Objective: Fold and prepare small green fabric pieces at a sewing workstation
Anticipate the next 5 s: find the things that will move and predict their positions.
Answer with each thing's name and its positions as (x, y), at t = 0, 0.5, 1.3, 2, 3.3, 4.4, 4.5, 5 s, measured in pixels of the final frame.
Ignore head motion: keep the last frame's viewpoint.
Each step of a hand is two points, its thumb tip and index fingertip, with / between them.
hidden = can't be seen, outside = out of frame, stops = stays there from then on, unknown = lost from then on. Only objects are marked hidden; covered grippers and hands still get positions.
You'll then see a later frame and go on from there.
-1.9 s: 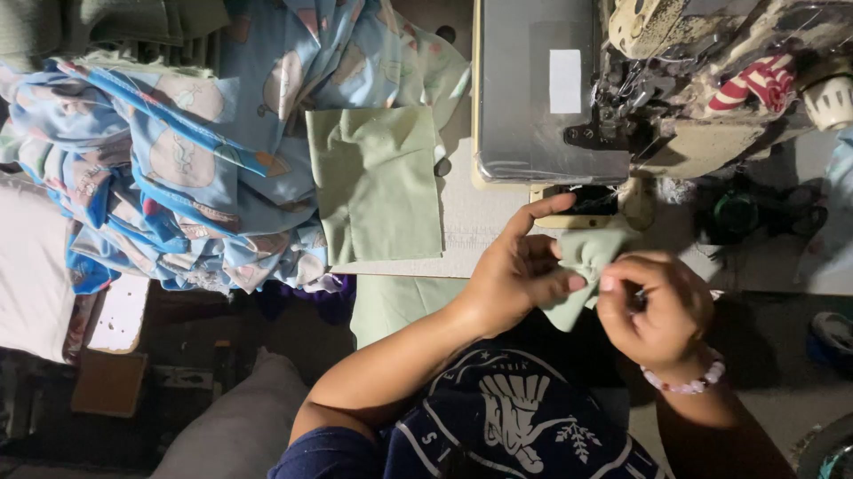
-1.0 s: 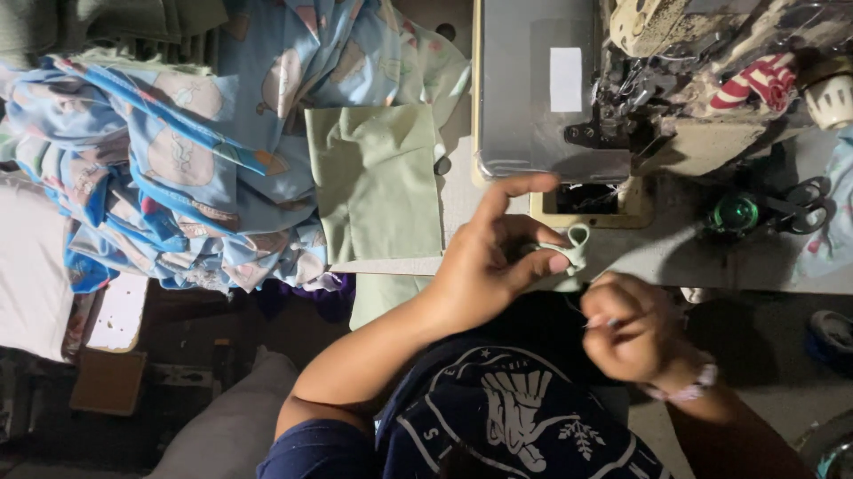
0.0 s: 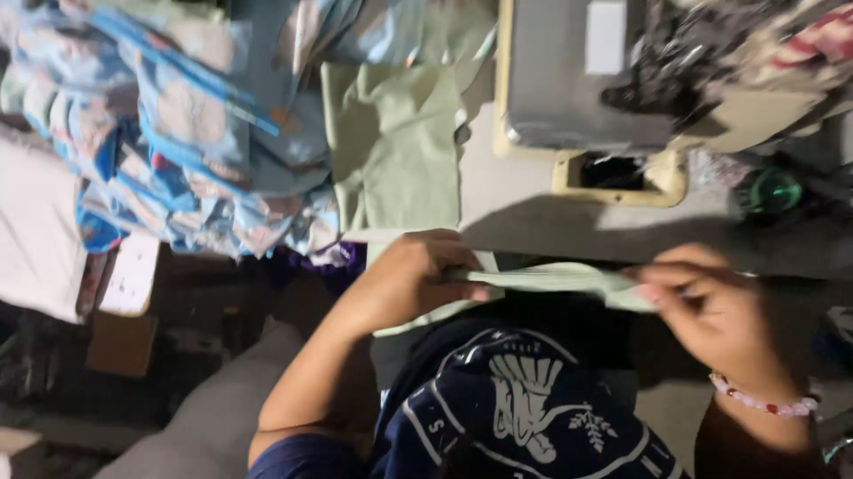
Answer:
light green fabric piece: (560, 281) (414, 288) (408, 270) stops
light green fabric piece: (395, 146) (395, 146) (466, 209) (546, 241) (594, 286) (620, 244) (590, 229) (590, 233)
small thread snips: hidden hidden (527, 280) (673, 258) (649, 297) (730, 229) (716, 239) (615, 261)
left hand: (487, 295)/(480, 280) (340, 315)/(341, 296) (489, 264)/(489, 254) (546, 205)/(517, 236) (617, 257)/(615, 265) (591, 255)/(550, 269) (584, 234)/(554, 258) (581, 234)/(556, 264)
right hand: (653, 284)/(642, 278) (526, 283)/(511, 277) (496, 285)/(507, 227) (642, 256)/(658, 220) (610, 301)/(632, 308) (676, 210)/(700, 192) (665, 229)/(709, 188) (604, 269)/(622, 253)

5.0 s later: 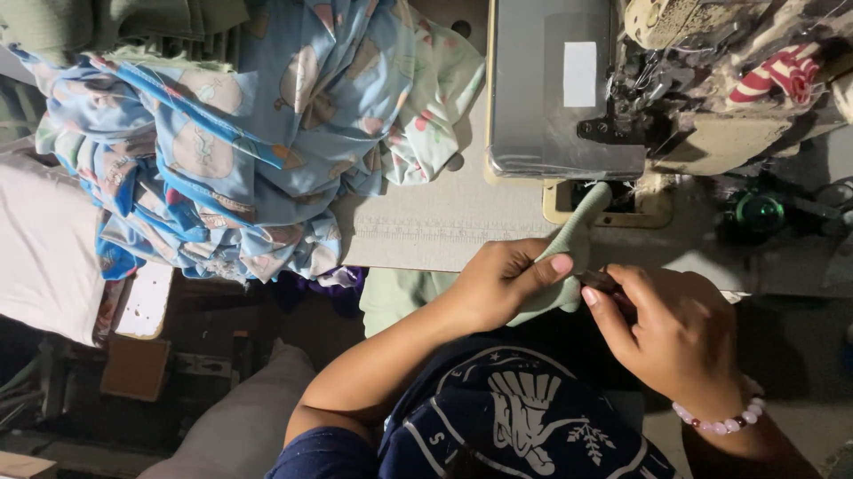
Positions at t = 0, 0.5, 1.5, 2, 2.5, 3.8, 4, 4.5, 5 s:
light green fabric piece: (566, 259) (565, 257) (587, 291) (562, 278) (554, 279) (570, 278) (574, 277) (575, 293) (571, 293)
small thread snips: (602, 283) (596, 282) (628, 294) (645, 300) (598, 284) (618, 287) (643, 290) (663, 298) (713, 283)
left hand: (565, 259)/(544, 288) (565, 260)/(544, 289) (566, 311)/(562, 322) (565, 258)/(558, 276) (569, 259)/(546, 288) (576, 265)/(557, 295) (573, 256)/(547, 287) (589, 274)/(571, 296) (576, 273)/(558, 301)
right hand: (592, 291)/(608, 276) (587, 291)/(601, 274) (642, 283)/(622, 238) (614, 301)/(633, 271) (592, 290)/(614, 278) (598, 280)/(598, 269) (607, 293)/(598, 301) (631, 301)/(630, 315) (682, 267)/(671, 277)

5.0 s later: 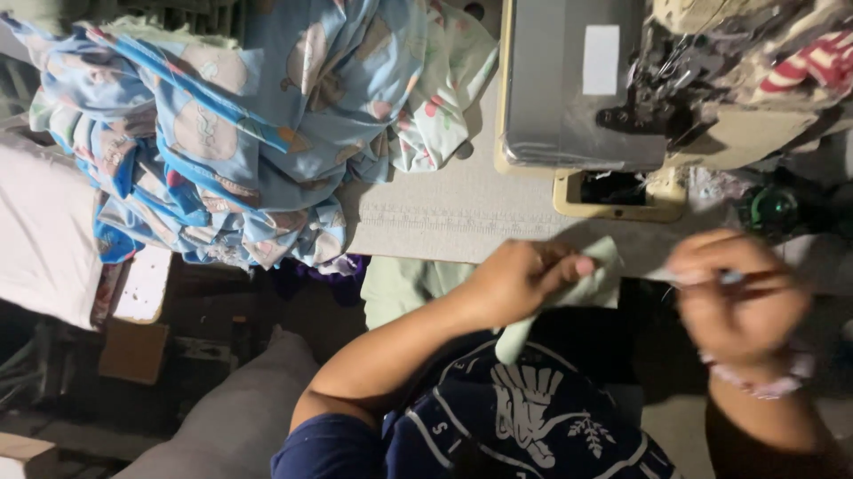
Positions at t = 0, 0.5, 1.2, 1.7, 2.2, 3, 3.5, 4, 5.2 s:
light green fabric piece: (580, 286) (611, 258) (572, 251) (575, 248) (582, 256) (590, 263) (607, 274) (573, 303) (587, 262)
small thread snips: (726, 279) (733, 229) (612, 271) (613, 271) (627, 283) (652, 306) hidden hidden (622, 278)
left hand: (586, 266)/(566, 294) (577, 274)/(575, 278) (577, 252)/(574, 250) (579, 253)/(572, 252) (575, 225)/(567, 230) (595, 258)/(589, 249) (601, 277)/(602, 273) (598, 295)/(605, 276) (581, 265)/(579, 222)
right hand: (695, 262)/(683, 272) (679, 213)/(698, 195) (603, 278)/(615, 264) (602, 276)/(616, 263) (602, 385)/(636, 378) (616, 293)/(603, 296) (603, 333)/(595, 340) (621, 301)/(609, 229) (611, 288)/(624, 273)

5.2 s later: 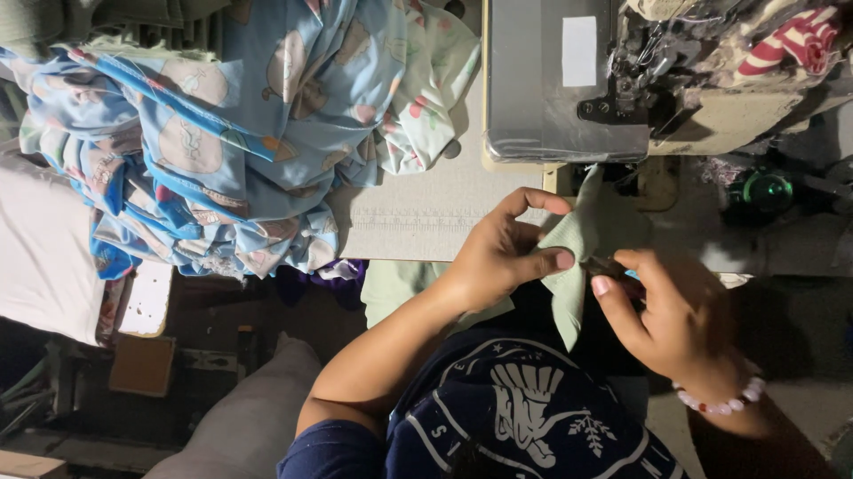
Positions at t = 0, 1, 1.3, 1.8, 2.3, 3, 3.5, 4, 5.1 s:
light green fabric piece: (576, 255) (573, 251) (570, 258) (563, 261) (577, 258) (559, 299) (419, 330) (408, 297) (408, 297)
small thread snips: (613, 270) (619, 284) (644, 294) (635, 287) (666, 347) (663, 303) (543, 281) (506, 309) (546, 292)
left hand: (570, 259)/(565, 216) (582, 256)/(569, 215) (581, 258)/(567, 217) (577, 252)/(562, 213) (567, 238)/(557, 208) (535, 313)/(537, 271) (364, 299)/(373, 269) (376, 358)/(375, 351) (323, 77)/(331, 89)
right hand: (603, 281)/(615, 265) (584, 282)/(587, 273) (606, 288)/(599, 293) (599, 275)/(599, 260) (627, 338)/(628, 348) (623, 305)/(626, 295) (536, 294)/(527, 280) (509, 325)/(498, 309) (535, 302)/(528, 279)

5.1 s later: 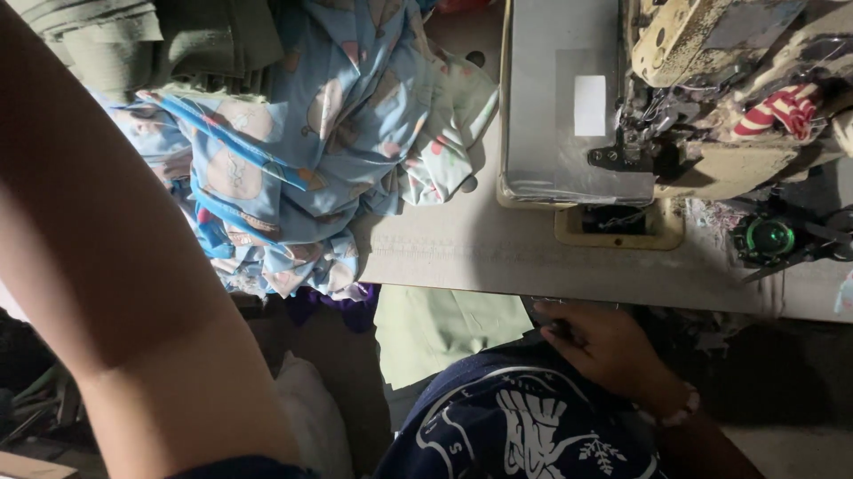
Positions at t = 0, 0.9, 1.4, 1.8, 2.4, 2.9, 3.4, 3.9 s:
light green fabric piece: hidden (541, 284) (555, 286) (585, 303) (565, 283) (540, 307) stops
small thread snips: (557, 326) (595, 336) (626, 319) (646, 317) (648, 316) (580, 319) (571, 320) (570, 317)
left hand: (364, 127)/(371, 137) (480, 247)/(492, 244) (522, 264)/(530, 245) (563, 355)/(555, 290) (556, 275)/(543, 293) (565, 275)/(551, 283) (566, 279)/(535, 289) (567, 276)/(548, 284)
right hand: (546, 335)/(540, 312) (576, 331)/(565, 305) (591, 305)/(594, 274) (586, 314)/(590, 310) (625, 323)/(633, 293) (573, 326)/(586, 315) (566, 326)/(583, 330) (569, 327)/(582, 320)

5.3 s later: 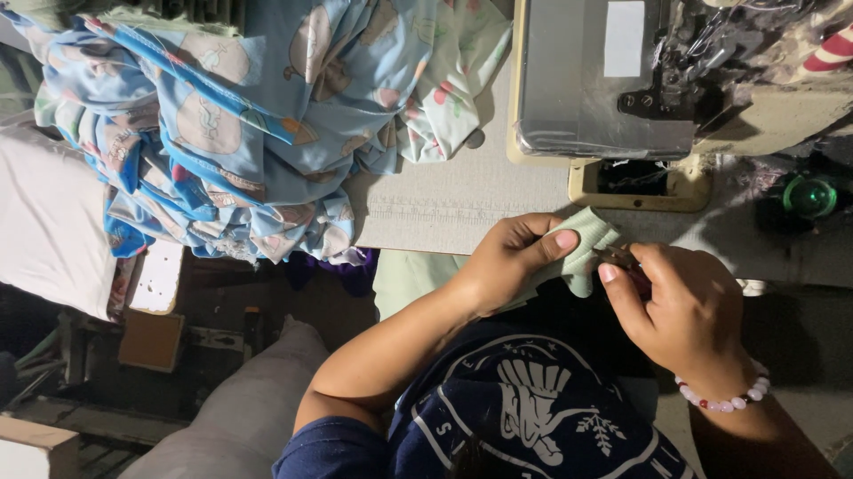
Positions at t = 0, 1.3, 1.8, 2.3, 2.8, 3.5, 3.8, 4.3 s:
light green fabric piece: (576, 253) (596, 240) (584, 238) (580, 238) (584, 251) (594, 250) (579, 264) (584, 248)
small thread snips: (620, 259) hidden (645, 256) (639, 251) (633, 255) (644, 296) (667, 267) (651, 275)
left hand: (574, 235)/(572, 260) (588, 216)/(586, 233) (585, 219)/(582, 241) (601, 236)/(598, 237) (592, 225)/(585, 251) (600, 228)/(595, 250) (594, 221)/(583, 240) (605, 239)/(581, 255)
right hand: (611, 268)/(629, 260) (674, 256)/(699, 255) (624, 257)/(637, 236) (623, 249)/(645, 241) (618, 256)/(638, 245) (609, 295)/(623, 272) (622, 249)/(627, 233) (618, 252)/(625, 239)

